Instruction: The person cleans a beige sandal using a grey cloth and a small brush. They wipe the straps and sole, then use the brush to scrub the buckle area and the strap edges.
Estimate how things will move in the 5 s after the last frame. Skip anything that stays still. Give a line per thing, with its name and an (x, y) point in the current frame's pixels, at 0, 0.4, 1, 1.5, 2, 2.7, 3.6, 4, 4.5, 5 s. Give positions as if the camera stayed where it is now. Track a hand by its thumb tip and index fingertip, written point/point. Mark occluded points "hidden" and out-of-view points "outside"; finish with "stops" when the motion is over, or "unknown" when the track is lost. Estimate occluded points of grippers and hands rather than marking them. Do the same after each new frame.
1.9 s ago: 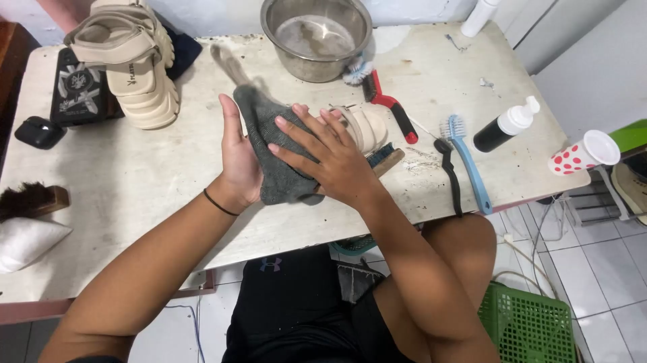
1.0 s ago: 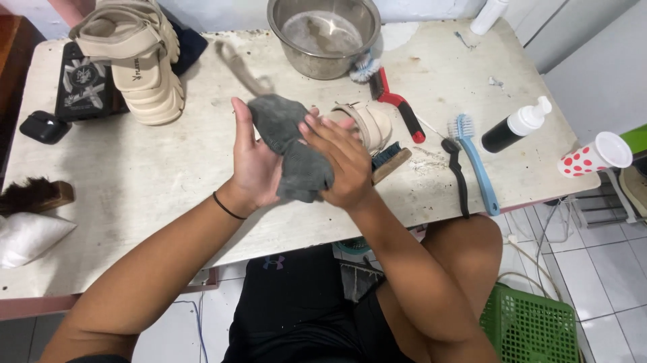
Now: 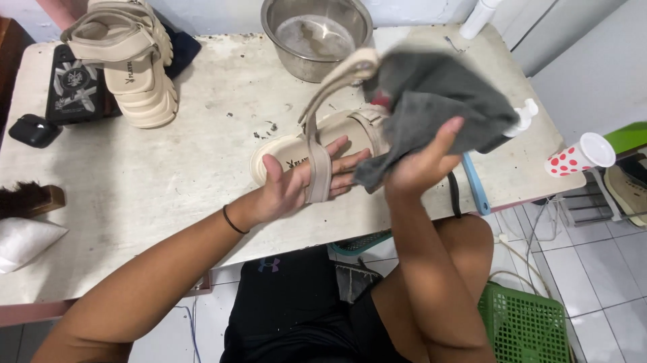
beige platform sandal: (318, 143) (343, 130) (320, 138) (324, 138) (330, 131) (329, 133) (338, 140) (338, 153) (347, 139) (328, 124)
grey cloth: (430, 106) (314, 138) (383, 124) (375, 126) (285, 145) (313, 126) (307, 139) (392, 130) (297, 156) (461, 120)
left hand: (255, 155)/(349, 140) (276, 135)/(354, 148) (268, 107)/(341, 132) (275, 92)/(279, 122) (236, 106)/(266, 98) (271, 128)/(271, 99) (261, 127)/(277, 98) (272, 127)/(272, 91) (289, 122)/(267, 93) (276, 99)/(253, 77)
right hand: (460, 111)/(458, 115) (320, 158)/(312, 117) (395, 121)/(383, 123) (389, 116)/(378, 115) (288, 164)/(284, 151) (318, 136)/(316, 113) (304, 124)/(289, 110) (382, 122)/(378, 115) (304, 196)/(297, 177) (481, 107)/(489, 88)

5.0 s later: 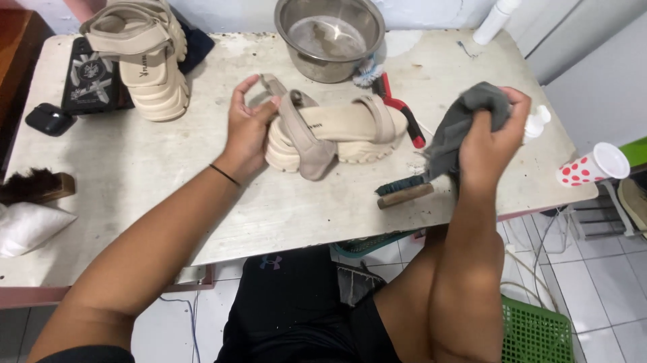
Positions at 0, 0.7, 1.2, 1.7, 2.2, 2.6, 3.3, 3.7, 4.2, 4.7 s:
beige platform sandal: (332, 127) (319, 117) (323, 107) (320, 112) (332, 119) (352, 130) (346, 118) (354, 120) (352, 117) (350, 116)
grey cloth: (465, 126) (436, 127) stops
wooden scrub brush with dark bristles: (404, 192) (404, 192) (404, 192) (404, 192) (380, 166) (340, 167) (360, 139) (328, 168) (325, 167) (330, 159)
left hand: (281, 100)/(259, 78) (252, 150)/(257, 144) (330, 111)/(320, 148) (301, 118)/(318, 144) (299, 121)/(328, 137) (311, 145)/(316, 178) (329, 141)/(338, 160) (320, 141)/(322, 160) (314, 136)/(317, 153) (316, 138)/(327, 152)
right hand: (485, 114)/(494, 95) (442, 104)/(481, 71) (339, 156)/(325, 124) (388, 200)/(443, 165) (363, 193)/(399, 150) (315, 198)/(341, 148) (336, 163)/(367, 127) (314, 195)/(327, 168) (311, 192)/(325, 170) (307, 189)/(337, 157)

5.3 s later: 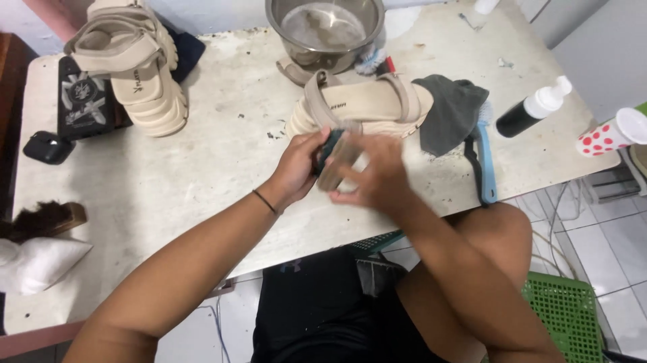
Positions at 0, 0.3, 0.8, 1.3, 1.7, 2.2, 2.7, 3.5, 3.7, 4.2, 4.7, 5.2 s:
wooden scrub brush with dark bristles: (335, 158) (347, 153) (331, 160) (349, 146) (347, 132) (352, 132) (339, 150) (337, 159) (337, 156) (360, 128) (363, 124) (352, 131)
left hand: (326, 131)/(334, 147) (325, 127)/(328, 146) (322, 124)/(322, 146) (319, 123)/(320, 141) (323, 125)/(333, 138) (323, 124)/(329, 138) (323, 130)/(329, 142) (321, 123)/(323, 140) (317, 125)/(321, 140) (329, 130)/(339, 144) (321, 127)/(336, 134) (316, 130)/(330, 136)
right hand: (327, 189)/(337, 167) (341, 147)/(371, 118) (322, 187)/(325, 166) (355, 146)/(368, 118) (326, 166)/(350, 129) (348, 141)/(375, 121) (323, 185)/(348, 156) (324, 182)/(350, 156) (331, 153)/(363, 126) (342, 156)/(366, 123) (345, 149)/(366, 121) (338, 160)/(351, 131)

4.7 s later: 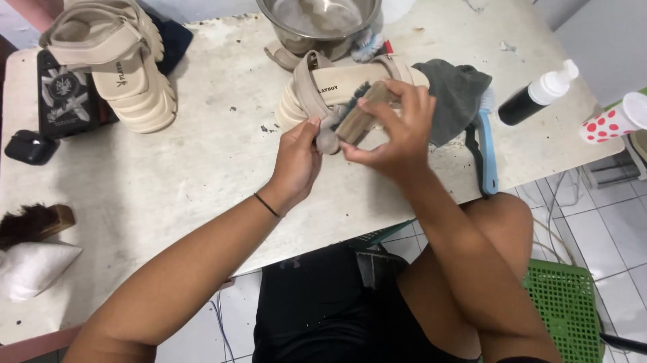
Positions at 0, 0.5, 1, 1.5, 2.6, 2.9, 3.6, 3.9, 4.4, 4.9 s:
grey cloth: (455, 95) (455, 95) (455, 95) (455, 95) (442, 89) (451, 88) (389, 124) (385, 124) (374, 143) (363, 141)
wooden scrub brush with dark bristles: (360, 113) (349, 121) (331, 146) (335, 135) (370, 175) stops
left hand: (317, 117)/(332, 123) (311, 119)/(326, 125) (319, 114)/(332, 131) (309, 112)/(315, 128) (306, 110)/(321, 119) (308, 114)/(320, 123) (312, 109)/(322, 133) (301, 109)/(326, 137) (281, 114)/(342, 129) (296, 116)/(356, 127)
right hand: (342, 140)/(363, 109) (334, 151)/(347, 120) (322, 172)/(325, 150) (329, 154)/(346, 127) (422, 111)/(442, 74) (462, 79)/(469, 89) (354, 117)/(360, 116) (358, 110)/(352, 109) (335, 151)/(335, 147) (353, 117)/(347, 113)

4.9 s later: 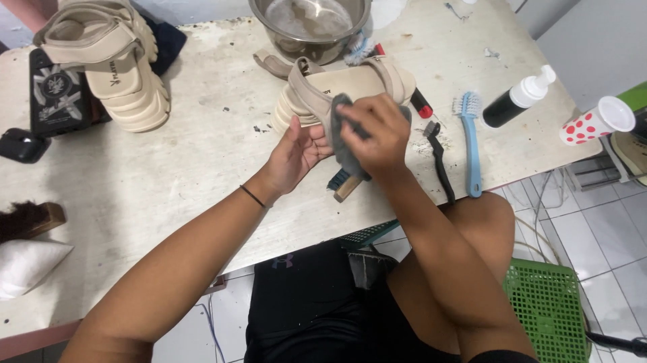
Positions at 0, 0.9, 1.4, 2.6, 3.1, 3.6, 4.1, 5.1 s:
beige platform sandal: (342, 93) (339, 95) (344, 89) (337, 97) (335, 89) (339, 102) (346, 94) (357, 120)
grey cloth: (354, 139) (385, 128) (349, 150) (368, 116) (340, 125) (393, 108) (329, 113) (443, 94)
left hand: (290, 115)/(347, 128) (320, 105)/(341, 132) (282, 107)/(328, 120) (328, 138)/(330, 135) (268, 114)/(325, 107) (282, 117)/(340, 106) (289, 125)/(361, 144) (356, 193)/(365, 192)
right hand: (344, 116)/(338, 113) (390, 100)/(386, 94) (307, 146)/(315, 87) (375, 95)/(369, 91) (325, 129)/(309, 105) (412, 92)/(410, 72) (324, 123)/(331, 116) (455, 93)/(484, 64)

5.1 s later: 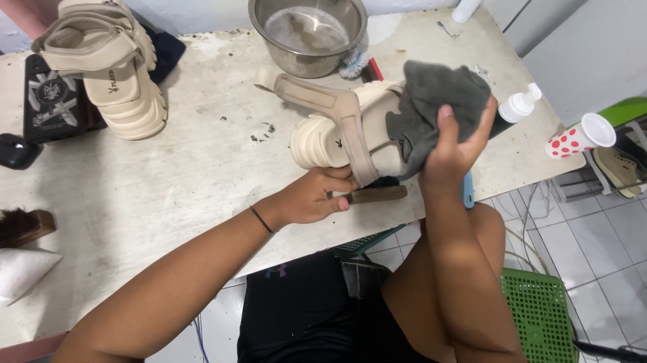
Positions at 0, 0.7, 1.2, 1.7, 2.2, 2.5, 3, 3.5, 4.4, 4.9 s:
beige platform sandal: (354, 131) (347, 121) (346, 111) (351, 108) (348, 110) (351, 116) (349, 130) (350, 129) (336, 145) (341, 143)
grey cloth: (437, 109) (371, 149) (463, 102) (433, 97) stops
left hand: (353, 202)/(361, 201) (351, 190)/(363, 193) (334, 146)/(346, 150) (319, 144)/(329, 138) (307, 132)/(312, 115) (322, 144)/(324, 117) (320, 140)/(332, 124) (325, 137)/(330, 122) (284, 136)/(298, 147) (297, 119)/(276, 92)
right hand: (449, 108)/(476, 82) (378, 144)/(370, 170) (498, 87)/(530, 86) (322, 174)/(346, 128) (361, 126)/(353, 127) (376, 111)/(364, 113) (379, 111)/(375, 106) (373, 116)/(368, 111) (369, 119)/(364, 111) (354, 145)/(365, 124)

